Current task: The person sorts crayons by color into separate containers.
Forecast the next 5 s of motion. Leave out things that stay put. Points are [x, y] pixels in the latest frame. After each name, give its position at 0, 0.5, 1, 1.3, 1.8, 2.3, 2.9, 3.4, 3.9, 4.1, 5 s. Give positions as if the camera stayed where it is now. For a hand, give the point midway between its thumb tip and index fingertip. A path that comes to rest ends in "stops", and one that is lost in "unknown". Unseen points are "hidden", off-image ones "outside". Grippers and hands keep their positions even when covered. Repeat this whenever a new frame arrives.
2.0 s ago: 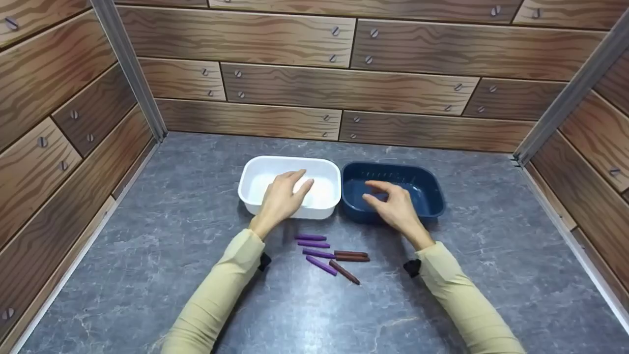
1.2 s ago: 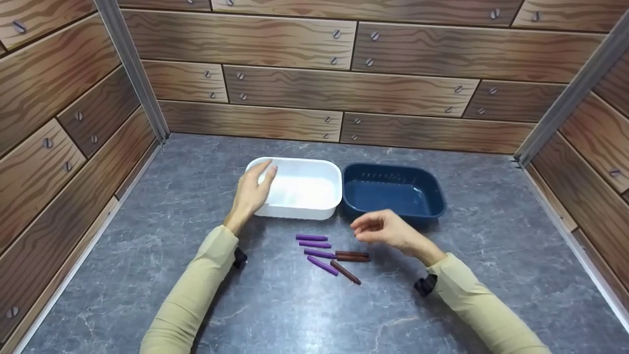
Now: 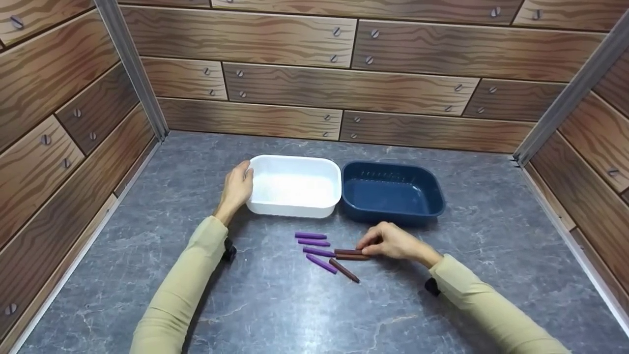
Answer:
brown crayon: [350, 252] [351, 251] [350, 251] [350, 251] [351, 248] [351, 236] [338, 216] [322, 196] [311, 188] [306, 184] [291, 182]
right hand: [366, 254] [367, 252] [367, 252] [367, 252] [368, 248] [369, 239] [358, 221] [341, 202] [330, 194] [325, 191] [311, 188]

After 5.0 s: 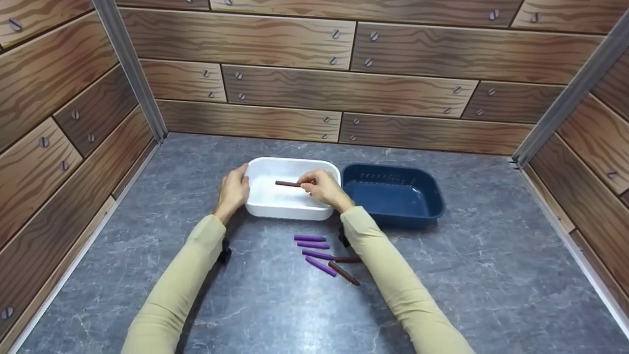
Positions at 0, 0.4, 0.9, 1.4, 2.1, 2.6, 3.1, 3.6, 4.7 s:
right hand: [310, 190] [310, 197] [309, 201] [308, 200] [309, 200] [303, 192] [313, 192] [327, 201] [364, 249]

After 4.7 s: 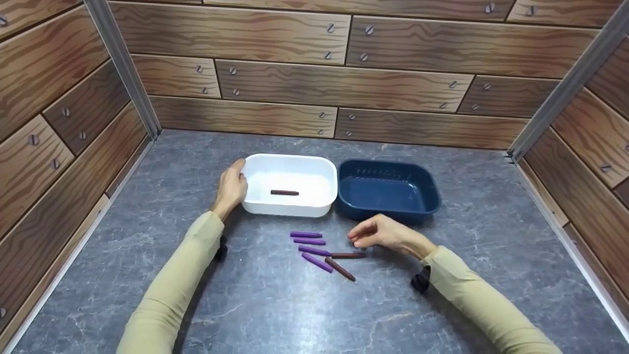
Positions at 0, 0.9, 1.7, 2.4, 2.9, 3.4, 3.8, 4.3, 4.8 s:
brown crayon: [349, 255] [346, 256] [344, 242] [333, 230] [323, 200] [310, 174] [295, 169] [288, 173] [287, 184]
right hand: [360, 245] [363, 258] [361, 247] [349, 232] [340, 205] [328, 181] [313, 175] [306, 177] [306, 188]

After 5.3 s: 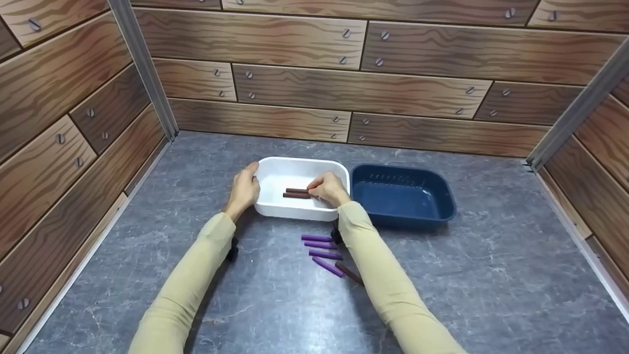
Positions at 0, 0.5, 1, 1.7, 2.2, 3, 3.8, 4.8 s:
right hand: [319, 196] [320, 196] [320, 196] [319, 196] [317, 184] [330, 196] [353, 227] [362, 280]

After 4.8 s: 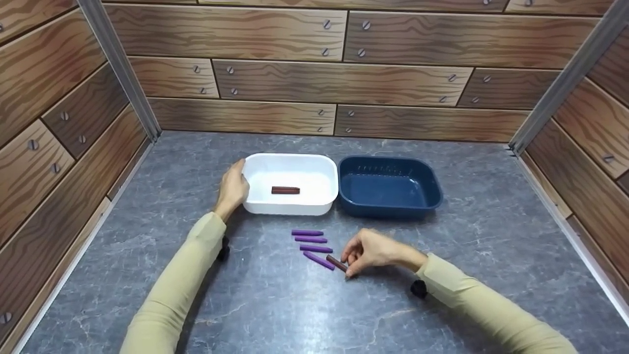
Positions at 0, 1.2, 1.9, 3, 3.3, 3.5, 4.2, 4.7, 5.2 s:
brown crayon: [340, 265] [341, 261] [340, 253] [323, 223] [314, 207] [309, 197] [294, 175] [287, 176] [287, 179]
right hand: [353, 271] [359, 267] [357, 257] [339, 224] [331, 211] [327, 202] [311, 181] [305, 182] [304, 186]

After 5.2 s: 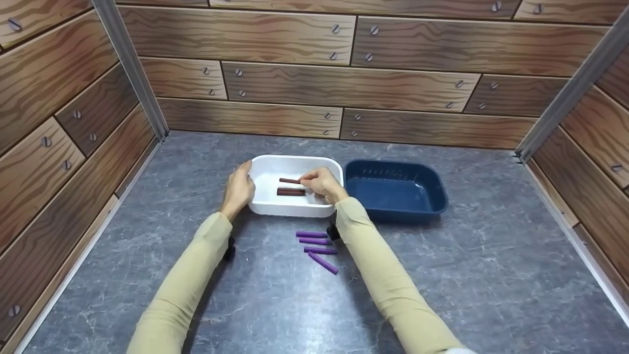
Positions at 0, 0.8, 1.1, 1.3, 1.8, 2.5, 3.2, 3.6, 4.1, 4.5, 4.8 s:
right hand: [310, 188] [313, 192] [315, 192] [315, 192] [311, 184] [321, 177] [382, 180] [435, 175] [444, 181] stops

